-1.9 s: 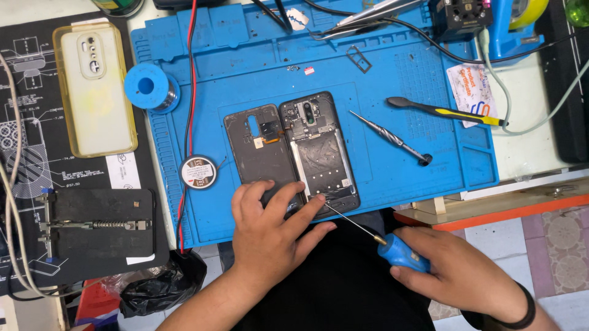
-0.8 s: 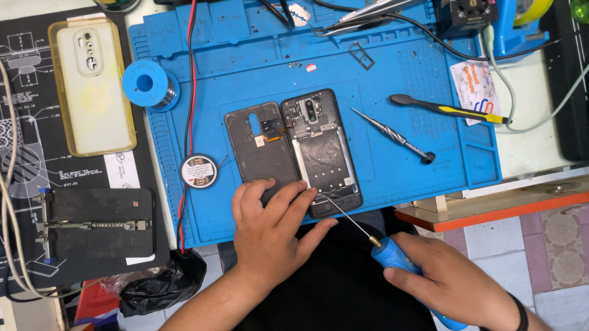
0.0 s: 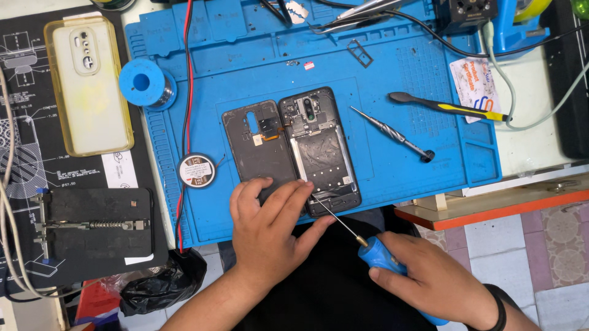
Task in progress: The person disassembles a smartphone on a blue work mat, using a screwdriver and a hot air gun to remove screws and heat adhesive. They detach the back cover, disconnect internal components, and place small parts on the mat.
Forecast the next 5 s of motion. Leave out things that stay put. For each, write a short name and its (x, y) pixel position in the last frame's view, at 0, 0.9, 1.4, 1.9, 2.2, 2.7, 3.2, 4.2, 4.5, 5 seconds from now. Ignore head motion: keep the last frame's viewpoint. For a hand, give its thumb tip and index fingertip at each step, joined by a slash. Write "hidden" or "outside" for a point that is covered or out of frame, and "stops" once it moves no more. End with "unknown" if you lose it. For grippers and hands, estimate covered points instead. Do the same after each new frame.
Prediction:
blue electric glue remover tool: (381, 258) (378, 259) (374, 258) (372, 259) (374, 259) (374, 261) (373, 260) (390, 256) (392, 258) (398, 251)
black adhesive strip: (325, 194) (323, 195) (321, 195) (321, 195) (321, 195) (321, 197) (320, 197) (329, 190) (335, 188) (341, 184)
left hand: (330, 221)/(307, 185) (330, 222)/(296, 176) (330, 224)/(299, 177) (330, 226)/(301, 178) (330, 226)/(301, 178) (330, 226)/(300, 180) (329, 227)/(300, 180) (315, 211)/(309, 174) (308, 204)/(332, 172) (327, 197)/(338, 171)
right hand: (373, 274)/(382, 260) (368, 276)/(377, 262) (365, 274)/(374, 259) (363, 274)/(371, 261) (366, 274)/(374, 264) (367, 276)/(376, 266) (366, 277)/(374, 266) (383, 269)/(389, 264) (383, 271)/(390, 265) (390, 260)/(391, 252)

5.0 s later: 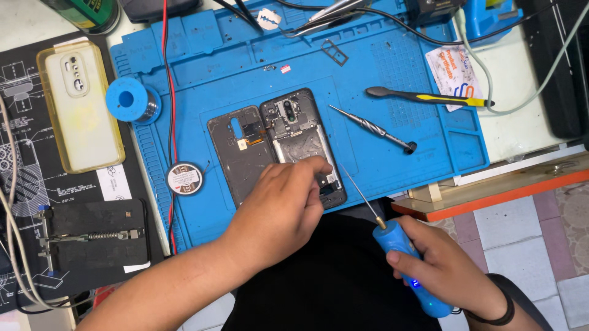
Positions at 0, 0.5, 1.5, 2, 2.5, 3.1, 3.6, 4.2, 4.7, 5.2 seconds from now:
blue electric glue remover tool: (396, 246) (384, 221) (376, 219) (366, 202) (377, 209) (424, 204) (395, 248) hidden hidden hidden
black adhesive strip: (327, 182) (327, 180) (329, 175) (340, 164) (349, 169) (395, 174) hidden hidden hidden hidden
cream drawer with orange front: (39, 321) (39, 321) (39, 321) (39, 321) (39, 321) (39, 321) (39, 321) (39, 321) (39, 321) outside
left hand: (316, 196)/(323, 169) (327, 174)/(316, 165) (329, 170)/(298, 181) (313, 177)/(299, 153) (320, 190)/(307, 142) (314, 187)/(320, 173) (344, 259)/(350, 237) (159, 294)/(160, 287) (143, 271)/(140, 276) outside
right hand: (388, 255)/(390, 247) (367, 236)/(364, 201) (361, 230)/(349, 196) (350, 212)/(336, 177) (369, 214)/(346, 183) (442, 208)/(395, 186) (407, 263)/(362, 244) (395, 133)/(368, 145) (430, 116)/(403, 120) (412, 95)/(387, 96)

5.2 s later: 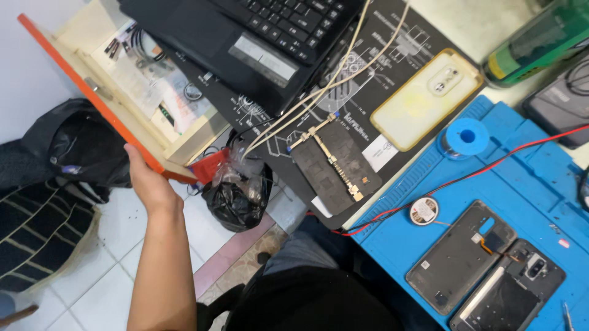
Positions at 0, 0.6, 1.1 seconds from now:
left hand: (121, 147)/(142, 133) (168, 99)/(207, 86) (201, 119)/(216, 106)
right hand: outside/(535, 310) outside outside

